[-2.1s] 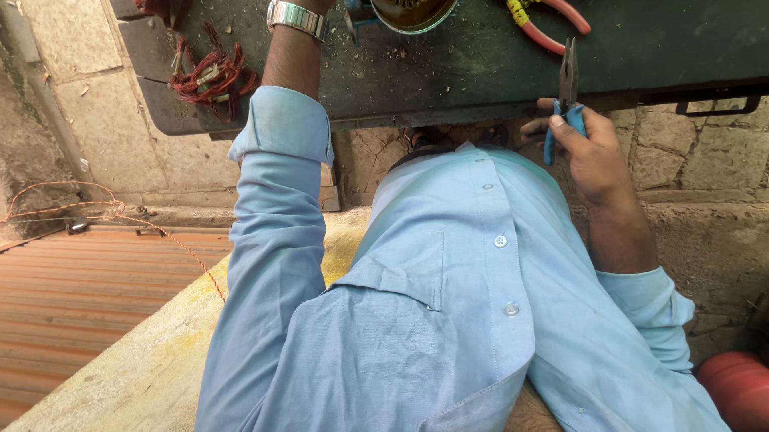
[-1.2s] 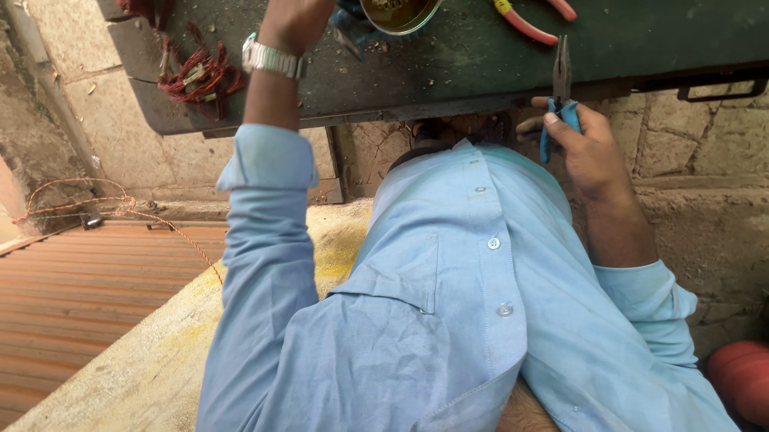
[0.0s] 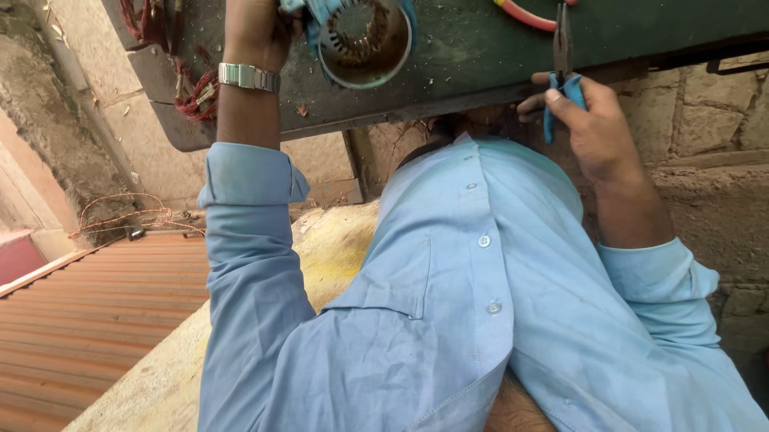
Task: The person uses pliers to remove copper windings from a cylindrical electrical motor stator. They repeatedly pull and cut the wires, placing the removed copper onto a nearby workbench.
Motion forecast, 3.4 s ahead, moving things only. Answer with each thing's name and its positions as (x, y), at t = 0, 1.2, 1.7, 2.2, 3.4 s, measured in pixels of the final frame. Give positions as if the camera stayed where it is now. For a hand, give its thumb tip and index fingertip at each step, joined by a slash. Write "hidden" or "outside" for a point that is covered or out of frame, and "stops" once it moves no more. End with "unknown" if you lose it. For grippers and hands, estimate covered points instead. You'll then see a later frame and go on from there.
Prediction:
blue finned cylindrical motor stator: (363, 38) hidden hidden (368, 49) (335, 72)
blue-handled needle-nose pliers: (562, 74) (529, 82) (535, 87) (536, 91) (444, 109)
right hand: (551, 91)/(536, 79) (520, 95)/(508, 88) (524, 101)/(512, 93) (525, 104)/(513, 96) (439, 129)/(444, 107)

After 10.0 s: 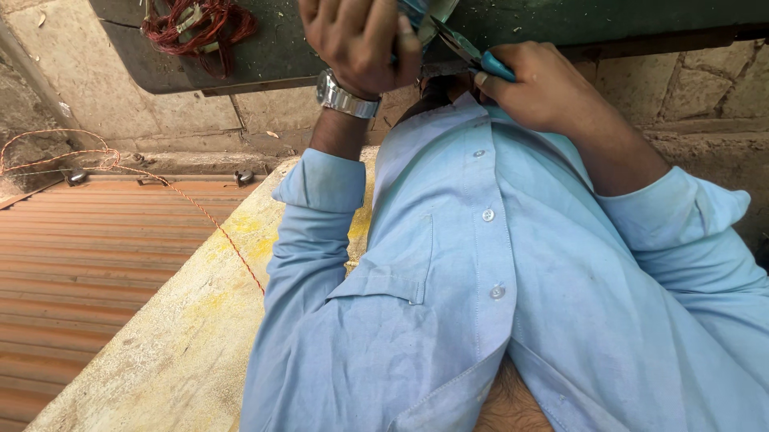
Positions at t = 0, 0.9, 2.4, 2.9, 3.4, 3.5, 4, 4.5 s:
blue finned cylindrical motor stator: (423, 12) outside outside (393, 14) (409, 16) (407, 11) (398, 2) outside
left hand: (396, 15)/outside (431, 35)/(423, 25) outside outside (390, 14)/outside (401, 26)/(387, 8) (421, 27)/(408, 13) (435, 44)/(423, 32)
right hand: (479, 80)/(489, 84) (476, 95)/(482, 100) (483, 92)/(483, 90) (475, 89)/(482, 93) (477, 93)/(482, 97) (478, 102)/(487, 100) (472, 104)/(492, 106) (475, 75)/(481, 92)

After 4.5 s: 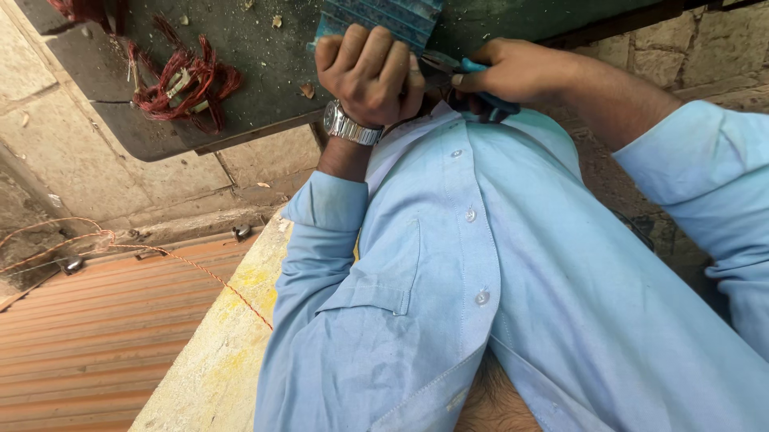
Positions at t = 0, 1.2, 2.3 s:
blue finned cylindrical motor stator: (382, 18) (379, 41) (380, 42)
left hand: (417, 59)/(404, 51) (327, 25)/(328, 29) (370, 41)/(361, 18)
right hand: (457, 83)/(465, 99) (461, 98)/(467, 105) (449, 109)/(477, 110)

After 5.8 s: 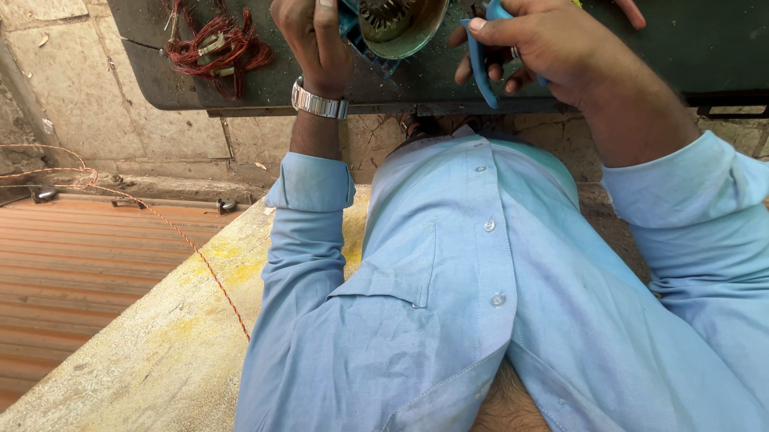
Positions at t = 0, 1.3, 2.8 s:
blue finned cylindrical motor stator: hidden (412, 34) (407, 9)
blue-handled needle-nose pliers: (483, 30) (531, 53) (538, 51)
right hand: (475, 26)/(460, 39) (512, 50)/(501, 70) (528, 51)/(504, 64)

